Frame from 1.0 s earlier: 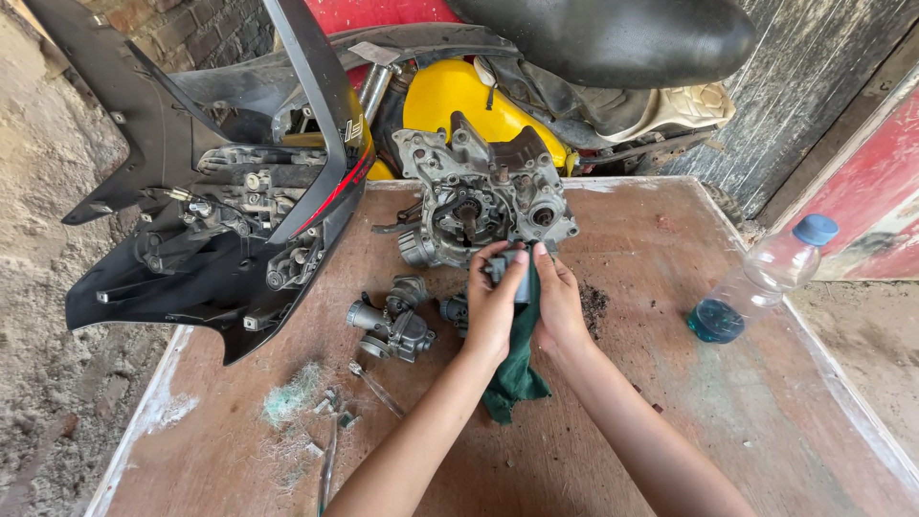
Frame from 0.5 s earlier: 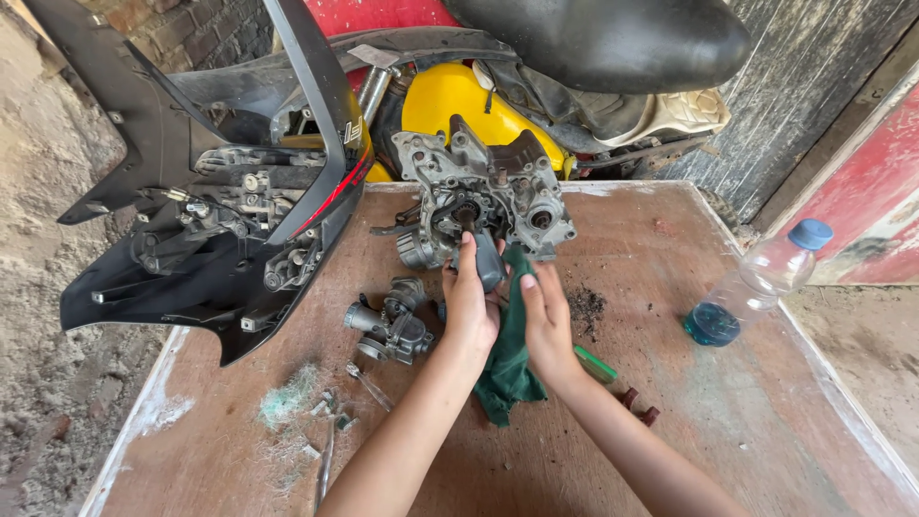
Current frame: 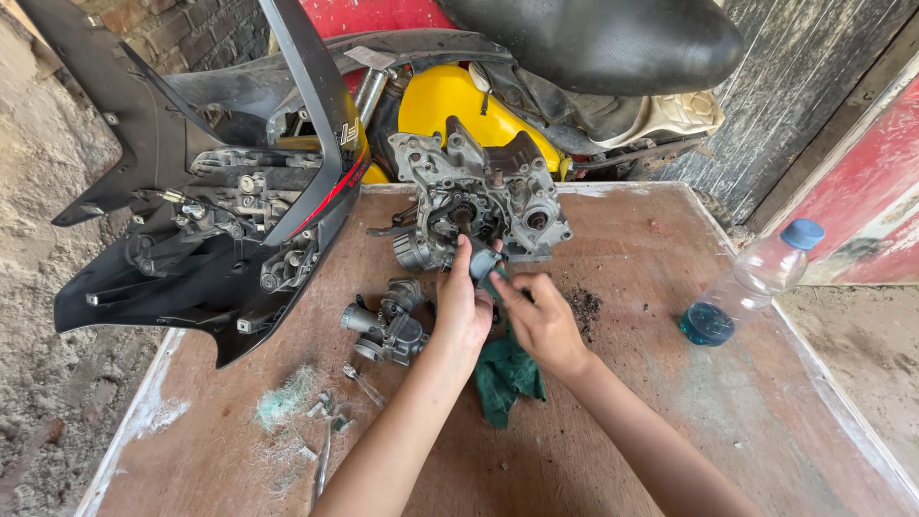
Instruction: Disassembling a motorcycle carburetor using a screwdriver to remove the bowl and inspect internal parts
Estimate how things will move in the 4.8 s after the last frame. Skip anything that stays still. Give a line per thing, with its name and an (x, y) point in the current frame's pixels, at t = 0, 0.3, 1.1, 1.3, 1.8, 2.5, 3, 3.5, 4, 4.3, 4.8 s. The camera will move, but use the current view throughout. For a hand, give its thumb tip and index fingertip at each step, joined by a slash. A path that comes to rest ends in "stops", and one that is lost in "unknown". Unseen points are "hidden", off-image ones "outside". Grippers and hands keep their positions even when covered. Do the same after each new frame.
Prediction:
gray carburetor float bowl: (484, 266) (485, 274) (495, 280) (493, 275) (490, 272) (485, 269) (488, 283) (481, 286) (491, 302) (500, 319) (493, 310)
left hand: (464, 242)/(465, 256) (467, 251)/(457, 264) (483, 252)/(467, 261) (478, 255)/(463, 265) (469, 269)/(466, 256) (484, 270)/(464, 258) (476, 254)/(478, 263) (479, 262)/(473, 264) (512, 282)/(502, 270) (486, 276)/(496, 268) (474, 269)/(492, 280)
right hand: (507, 298)/(492, 275) (507, 292)/(488, 265) (509, 306)/(494, 278) (508, 314)/(493, 286) (533, 293)/(523, 260) (518, 312)/(504, 291) (509, 289)/(497, 269) (502, 311)/(492, 291) (531, 286)/(521, 271) (522, 295)/(511, 288) (508, 316)/(502, 310)

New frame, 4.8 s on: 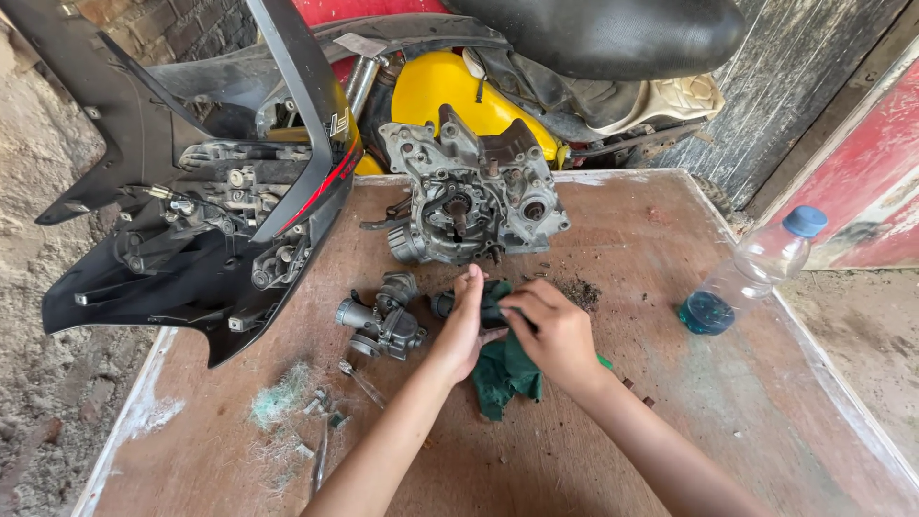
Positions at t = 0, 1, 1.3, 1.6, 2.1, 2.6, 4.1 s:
gray carburetor float bowl: (492, 306) (498, 300) (465, 311) (476, 354) (466, 357) hidden (455, 371)
green cloth rag: (505, 366) (519, 368) (525, 361) (529, 364) (523, 374) (524, 377) (523, 383)
open carburetor body: (445, 304) (445, 304) (445, 304) (445, 304) (445, 304) (484, 307) (492, 309)
left hand: (473, 264)/(492, 276) (499, 297)/(501, 289) (472, 300)/(472, 295) (501, 355)/(491, 354) (473, 360)/(481, 354) (476, 339)/(475, 325) (483, 332)/(480, 285)
right hand: (507, 311)/(501, 306) (532, 340)/(509, 330) (555, 335)/(546, 304) (553, 347)/(554, 305) (549, 347)/(559, 348) (550, 354)/(554, 362) (432, 428)/(422, 401)

